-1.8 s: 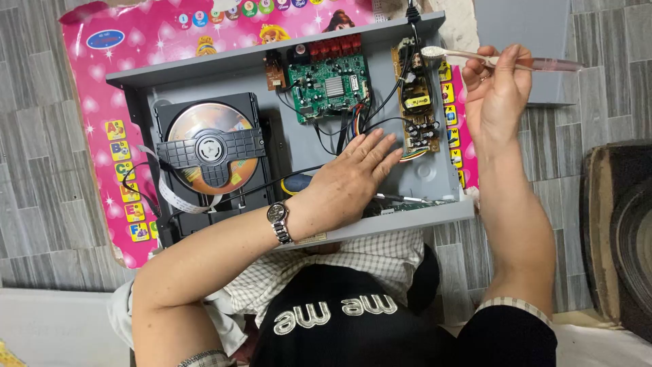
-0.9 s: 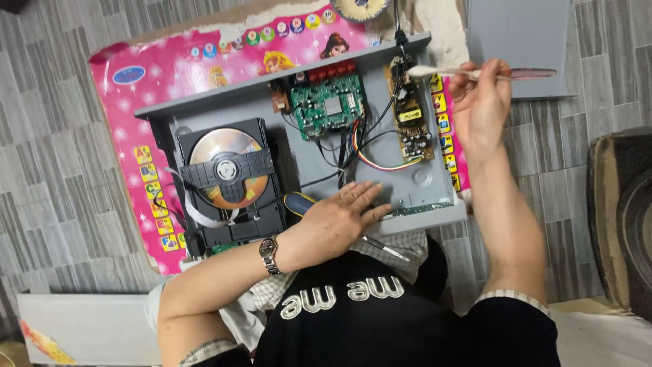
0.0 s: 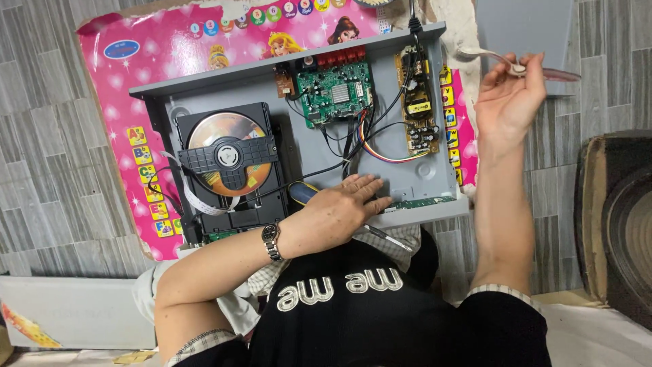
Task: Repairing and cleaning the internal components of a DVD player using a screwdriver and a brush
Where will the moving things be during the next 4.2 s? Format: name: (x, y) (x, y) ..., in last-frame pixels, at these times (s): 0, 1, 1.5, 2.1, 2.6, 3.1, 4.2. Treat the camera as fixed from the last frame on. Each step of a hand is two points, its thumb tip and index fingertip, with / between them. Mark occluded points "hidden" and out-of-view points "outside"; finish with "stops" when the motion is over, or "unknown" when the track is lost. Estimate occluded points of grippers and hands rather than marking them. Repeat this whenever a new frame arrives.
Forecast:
pink and white toothbrush: (517, 67) (439, 13) (439, 17) (430, 6) outside (423, 1) (432, 1)
blue and yellow screwdriver: (348, 217) (346, 218) (347, 218) (349, 218) (350, 217) (295, 84) (309, 53)
left hand: (366, 216)/(386, 195) (365, 216)/(386, 197) (366, 217)/(386, 199) (368, 219)/(388, 201) (365, 217)/(389, 198) (332, 62)/(333, 39) (327, 59)/(324, 51)
right hand: (538, 56)/(526, 60) (419, 52)/(413, 24) (419, 54)/(413, 27) (413, 22)/(421, 31) (414, 16)/(434, 10) (393, 1)/(405, 17) (408, 21)/(403, 17)

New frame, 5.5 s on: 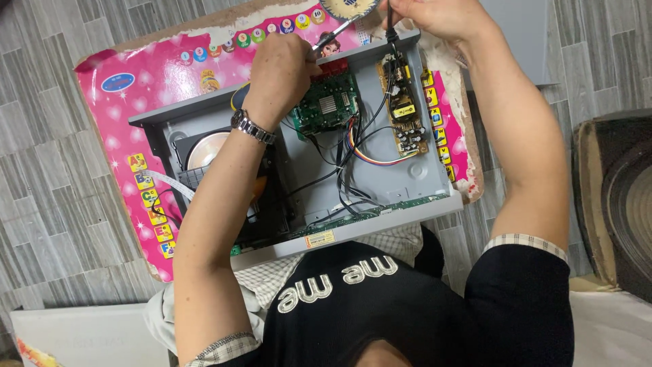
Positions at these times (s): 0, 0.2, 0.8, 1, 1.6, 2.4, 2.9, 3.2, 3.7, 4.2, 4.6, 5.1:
pink and white toothbrush: hidden hidden (495, 67) (483, 78) (478, 82) (439, 94) (442, 88) (430, 92) (410, 62) (478, 90) (465, 95) (473, 103)
blue and yellow screwdriver: (293, 64) (295, 62) (294, 57) (292, 56) (290, 56) (288, 57) (288, 58) (290, 59) (351, 93) (317, 80) (315, 78) (340, 97)
left hand: (313, 68)/(312, 58) (313, 67)/(312, 58) (312, 65)/(311, 55) (313, 64)/(308, 56) (313, 64)/(310, 54) (310, 64)/(308, 55) (317, 61)/(314, 54) (315, 65)/(314, 57) (395, 112)/(370, 101) (349, 93)/(339, 35) (340, 92)/(338, 45) (366, 113)/(373, 53)
right hand: (390, 2)/(381, 9) (391, 5)/(387, 11) (462, 50)/(456, 53) (456, 71)/(449, 68) (451, 77)/(447, 75) (415, 97)/(421, 104) (417, 93)/(416, 102) (404, 95)/(395, 96) (385, 75)/(384, 73) (468, 34)/(450, 44) (457, 63)/(441, 63) (460, 78)/(454, 58)

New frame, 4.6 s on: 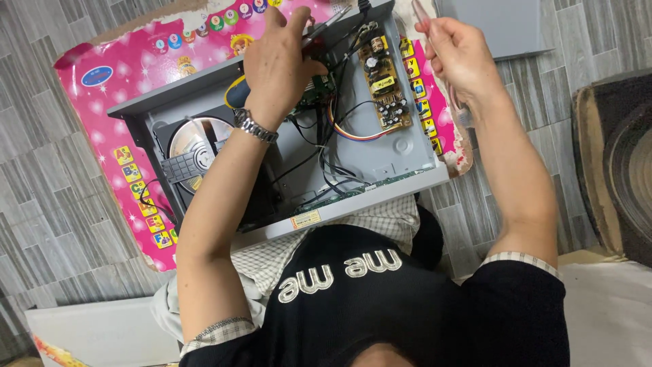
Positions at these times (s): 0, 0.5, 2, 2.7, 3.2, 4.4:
pink and white toothbrush: (442, 59) (449, 66) (438, 90) (406, 111) stops
blue and yellow screwdriver: (287, 55) (311, 71) (215, 189) (273, 242) (347, 192) (425, 203)
left hand: (315, 69)/(306, 18) (341, 88)/(339, 20) (263, 190)/(267, 145) (286, 232)/(293, 172) (345, 182)/(348, 150) (266, 28)/(257, 56)
right hand: (433, 28)/(417, 31) (436, 42)/(429, 22) (444, 110)/(460, 110) (457, 123)/(458, 95) (391, 222)/(400, 181) (418, 192)/(441, 148)

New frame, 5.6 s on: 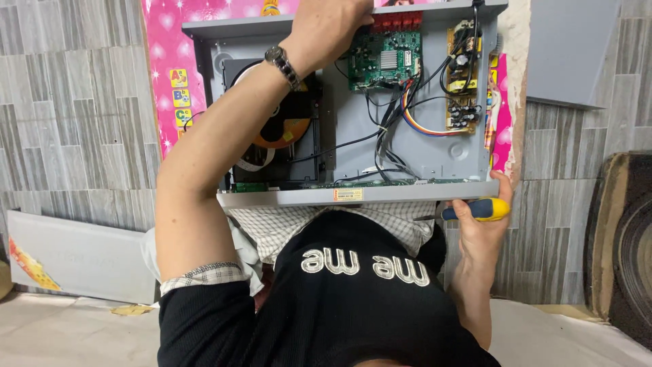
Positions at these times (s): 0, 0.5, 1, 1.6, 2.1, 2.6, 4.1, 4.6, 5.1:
blue and yellow screwdriver: (458, 212) (511, 201) (467, 43) (419, 60) (387, 126) (409, 80) (579, 172) (534, 292) (521, 293)
open gray DVD player: (348, 106) (350, 107) (284, 83) (275, 89) (279, 91) (290, 69) (320, 107) (298, 98) (296, 102)
left hand: (368, 17)/(359, 13) (338, 5)/(326, 3) (184, 21)/(187, 27) (186, 41)/(182, 52) (187, 65)/(192, 68) (213, 106)/(186, 76) (366, 187)/(355, 193) (369, 159)/(364, 169) (370, 167)/(367, 179)
right hand: (453, 201)/(491, 173) (489, 191)/(529, 155) (437, 13)/outside (389, 38)/(391, 15) (360, 105)/(359, 101) (365, 69)/(374, 62) (620, 113)/(588, 93) (622, 312)/(596, 262) (613, 334)/(591, 279)

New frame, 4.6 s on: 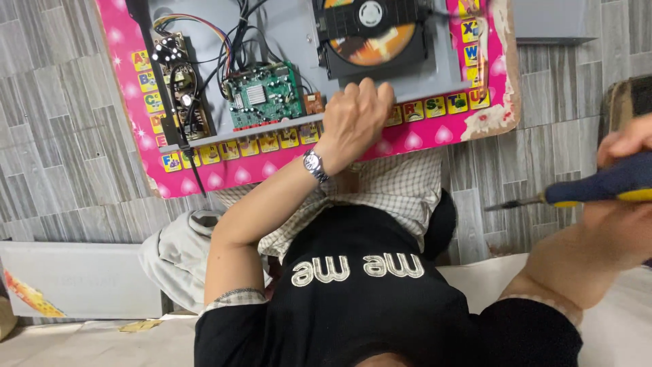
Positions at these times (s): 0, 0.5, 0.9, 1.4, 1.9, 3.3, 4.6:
blue and yellow screwdriver: (576, 193) (563, 193) (544, 142) (574, 126) (587, 130) (503, 166) (374, 228)
left hand: (377, 91)/(373, 101) (380, 97)/(378, 110) (383, 91)/(374, 103) outside outside (357, 135)/(365, 118) (355, 236)/(340, 236)
right hand: outside/(637, 145) outside/(637, 159) (646, 161)/(648, 132) outside outside (506, 200)/(514, 165) (393, 227)/(370, 215)

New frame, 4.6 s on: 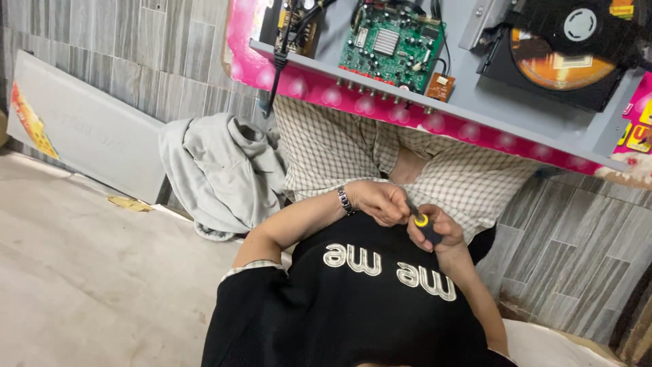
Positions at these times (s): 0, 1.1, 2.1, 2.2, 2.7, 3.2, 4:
blue and yellow screwdriver: (421, 220) (579, 164) (402, 190) (402, 191) (395, 182) stops
open gray DVD player: (458, 41) (450, 29) (470, 33) stops
left hand: (400, 218)/(385, 212) (247, 40)/(256, 6) (414, 175)/(426, 163) (412, 168)/(424, 157) (401, 157)/(412, 147) (405, 156)/(415, 146) (406, 159)/(416, 147)
right hand: (437, 229)/(420, 206) (614, 162)/(634, 148) (385, 240)/(378, 218) (380, 242)/(375, 216) (379, 235)/(370, 205) stops

